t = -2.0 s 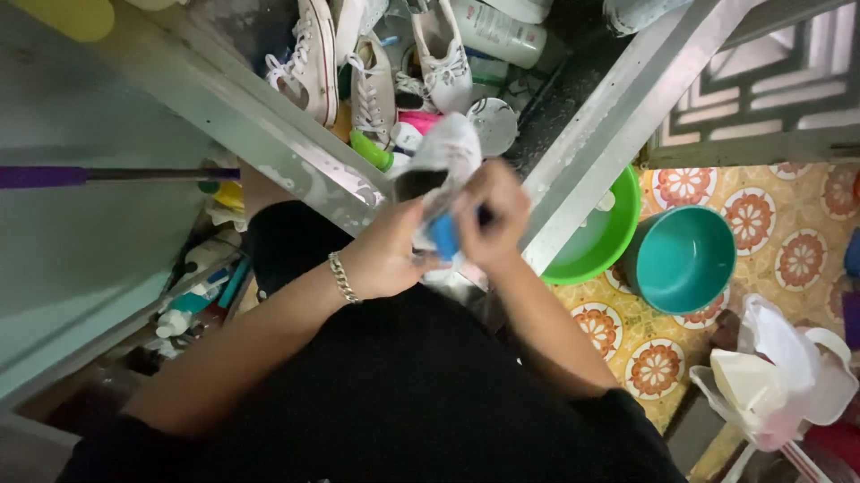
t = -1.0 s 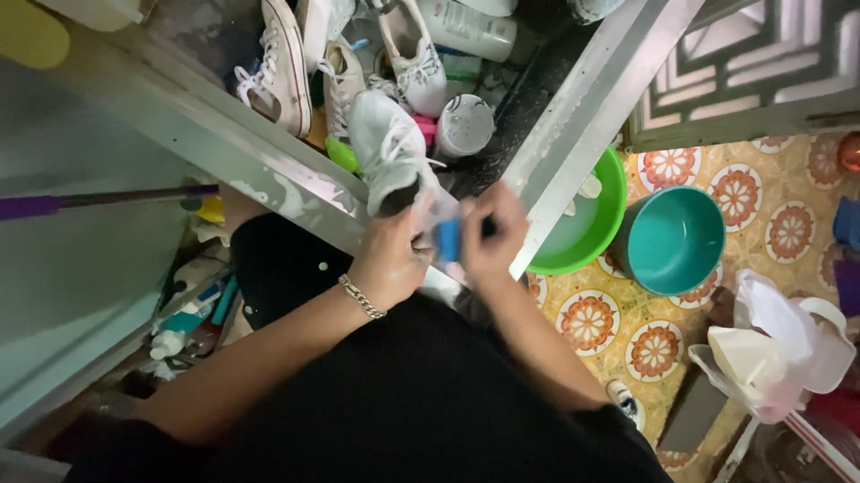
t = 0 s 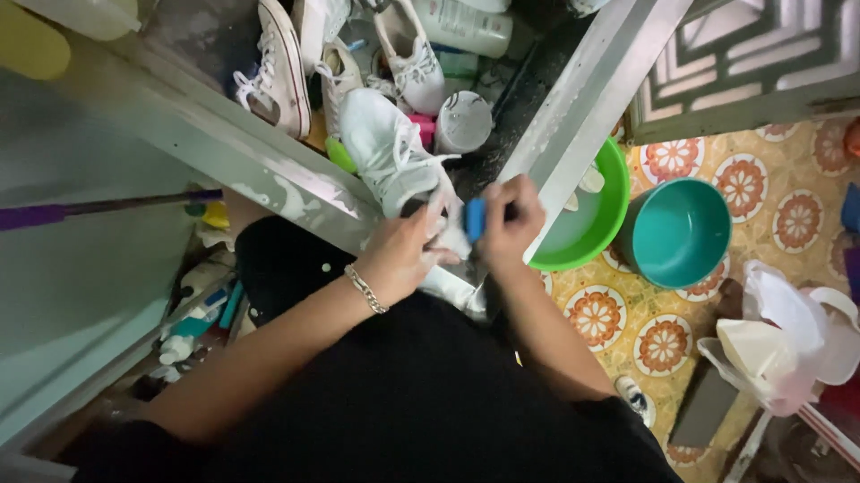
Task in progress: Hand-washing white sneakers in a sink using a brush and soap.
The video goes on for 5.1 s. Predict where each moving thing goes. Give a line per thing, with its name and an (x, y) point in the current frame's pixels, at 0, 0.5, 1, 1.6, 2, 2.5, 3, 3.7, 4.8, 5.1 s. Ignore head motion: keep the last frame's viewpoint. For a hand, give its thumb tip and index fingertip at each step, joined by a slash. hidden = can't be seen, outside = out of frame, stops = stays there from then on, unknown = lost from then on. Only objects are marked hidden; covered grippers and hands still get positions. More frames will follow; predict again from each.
white lace-up running sneaker: (398, 166) (400, 162) (404, 173) (450, 170) (440, 166) (433, 169) (426, 177) (433, 175) (426, 180) (426, 175)
blue scrub brush: (478, 219) (449, 250) (437, 238) (450, 224) (447, 227) (414, 250) (468, 200) (435, 236) (413, 274) (416, 253)
left hand: (458, 258)/(448, 192) (439, 246)/(440, 184) (426, 237)/(431, 222) (433, 177)/(449, 194) (420, 185)/(432, 184) (419, 193)/(424, 196) (419, 195)/(435, 181) (413, 217)/(422, 212) (381, 177)/(401, 176) (383, 179)/(397, 176)
right hand: (495, 184)/(495, 210) (461, 213)/(464, 239) (453, 201)/(461, 227) (491, 186)/(487, 213) (477, 188)/(479, 210) (438, 219)/(439, 232) (499, 156)/(497, 181) (466, 185)/(469, 213) (432, 249)/(457, 277) (478, 184)/(487, 210)

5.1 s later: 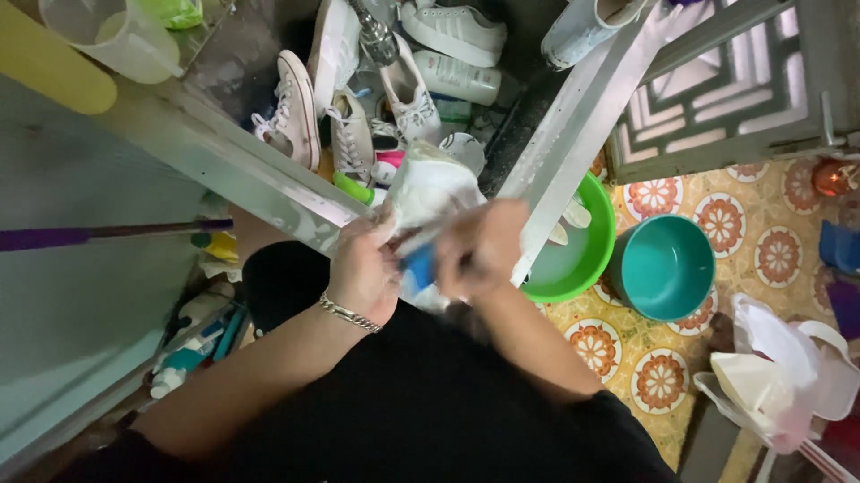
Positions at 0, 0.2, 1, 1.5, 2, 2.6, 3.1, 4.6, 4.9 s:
white lace-up running sneaker: (430, 201) (425, 203) (421, 210) (357, 170) (358, 138) (292, 130) (293, 124) (339, 128) (325, 109)
blue scrub brush: (423, 264) (439, 243) (471, 207) (435, 186) hidden hidden hidden hidden hidden
left hand: (393, 204)/(404, 203) (402, 218)/(407, 227) (398, 213)/(410, 223) (319, 174)/(329, 192) (376, 215)/(377, 195) (260, 134)/(291, 122) (267, 136)/(283, 122) (310, 158)/(328, 148) (291, 131)/(299, 128)
right hand: (478, 203)/(485, 228) (466, 201)/(464, 227) (492, 171)/(494, 195) (435, 159)/(444, 173) (409, 166)/(388, 181) (392, 175)/(389, 169) (379, 134)/(376, 139) (365, 153)/(370, 141) (424, 160)/(420, 151)

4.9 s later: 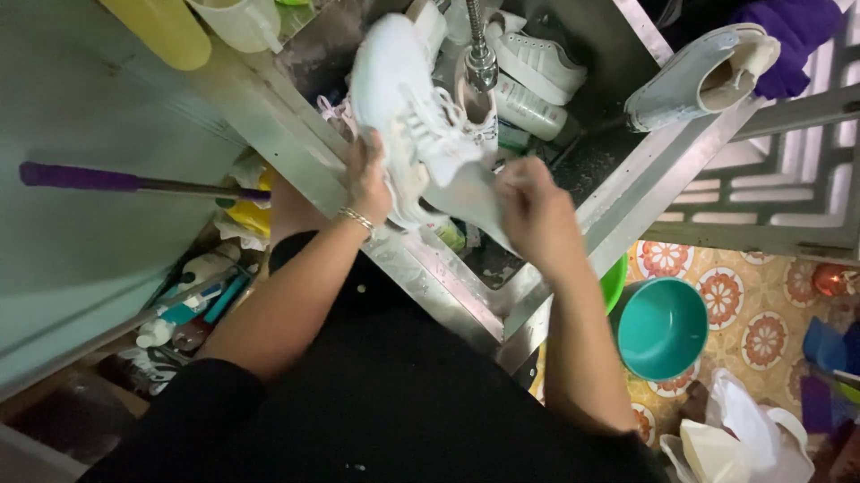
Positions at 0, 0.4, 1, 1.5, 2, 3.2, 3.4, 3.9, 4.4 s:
white lace-up running sneaker: (410, 114) (393, 118) (390, 122) (383, 116) (386, 108) (397, 116) (394, 115) (396, 114) (405, 118)
light grey insole: (473, 199) (493, 154) (453, 159) (470, 183) (470, 183) (470, 183) (470, 183) (470, 183) hidden
spray bottle with green trigger head: (450, 236) (450, 236) (450, 236) (471, 227) (493, 217) (502, 269) (502, 268) (503, 266) (515, 256)
left hand: (374, 129)/(375, 123) (371, 147)/(366, 122) (368, 144)/(353, 113) (362, 146)/(349, 128) (359, 128)/(326, 100) (379, 146)/(367, 159) (375, 144)/(367, 159) (378, 154)/(369, 161) (383, 173)/(359, 146)
right hand: (507, 195)/(505, 185) (503, 189)/(493, 179) (473, 187)/(457, 167) (425, 186)/(434, 158) (458, 193)/(468, 171) (458, 250)/(474, 238) (460, 248)/(478, 237) (459, 246)/(473, 222) (475, 226)/(495, 211)

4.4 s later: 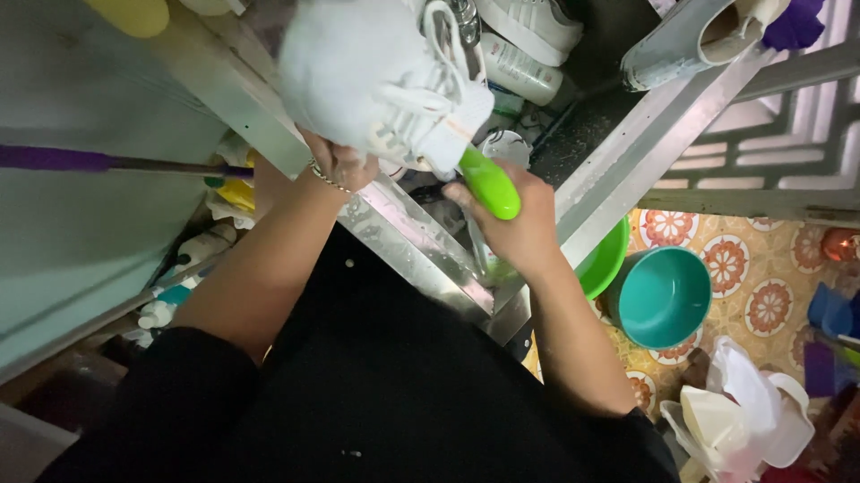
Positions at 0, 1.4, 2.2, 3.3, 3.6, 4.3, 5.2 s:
white lace-up running sneaker: (383, 81) (352, 98) stops
blue scrub brush: hidden hidden hidden hidden hidden (502, 156) (416, 201)
light grey insole: hidden (478, 133) (474, 144) (339, 163) (340, 162) (350, 160) (407, 179)
spray bottle with green trigger head: (493, 221) (564, 281) (523, 284) (421, 74) stops
left hand: (358, 139)/(329, 110) (480, 179)/(458, 120) (435, 225)/(431, 141) (340, 240)/(309, 182) (338, 244)/(315, 201) (360, 245)/(343, 203) (408, 242)/(399, 200)
right hand: (449, 191)/(473, 174) (546, 256)/(563, 226) (484, 257)/(505, 243) (439, 199)/(450, 177) (443, 193)/(445, 195) (502, 167)/(514, 142) (421, 227)/(419, 190)

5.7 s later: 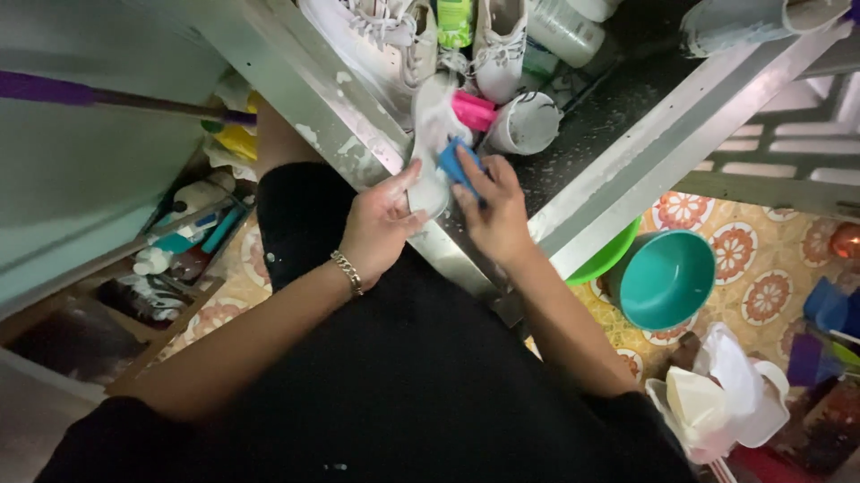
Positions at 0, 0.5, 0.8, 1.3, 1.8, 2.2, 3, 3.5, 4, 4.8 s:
blue scrub brush: (458, 164) (460, 172) (459, 171) (447, 172) (419, 185) (413, 165) (434, 139) (454, 148) (430, 170) (499, 156)
light grey insole: (431, 150) (436, 138) (435, 143) (436, 151) (431, 160) (425, 168) (416, 184) (404, 201) (399, 215) (396, 179)
left hand: (419, 215)/(410, 163) (422, 216)/(413, 161) (421, 218)/(414, 163) (413, 229)/(415, 174) (396, 230)/(394, 185) (391, 211)/(386, 181) (386, 218)/(379, 187) (366, 238)/(368, 205) (354, 254)/(364, 217) (365, 234)/(361, 203)
right hand: (458, 187)/(459, 149) (459, 195)/(459, 157) (455, 192)/(458, 156) (445, 194)/(440, 157) (429, 212)/(416, 186) (426, 199)/(416, 164) (432, 163)/(424, 125) (449, 170)/(448, 134) (438, 209)/(430, 167) (498, 162)/(511, 133)

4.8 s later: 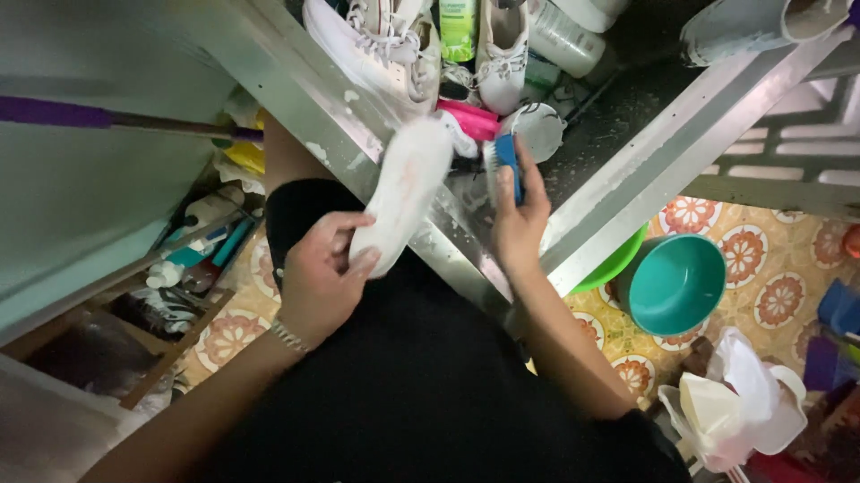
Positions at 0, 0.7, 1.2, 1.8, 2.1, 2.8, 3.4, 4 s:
blue scrub brush: (504, 166) (508, 168) (420, 220) (440, 221) (463, 202) (437, 218) (465, 194) (445, 208)
light grey insole: (403, 192) (430, 204) (426, 165) (447, 153) (443, 153) (452, 154) (448, 152) (447, 178)
left hand: (373, 246)/(369, 216) (370, 179)/(363, 137) (409, 237)/(407, 192) (427, 232)/(424, 180) (423, 236)/(421, 180) (434, 230)/(428, 184) (433, 234)/(428, 182) (414, 253)/(419, 208)
right hand: (503, 172)/(515, 144) (476, 204)/(496, 145) (425, 247)/(418, 215) (441, 249)/(439, 218) (461, 223)/(463, 201) (437, 243)/(433, 217) (464, 216)/(462, 188) (451, 239)/(447, 212)

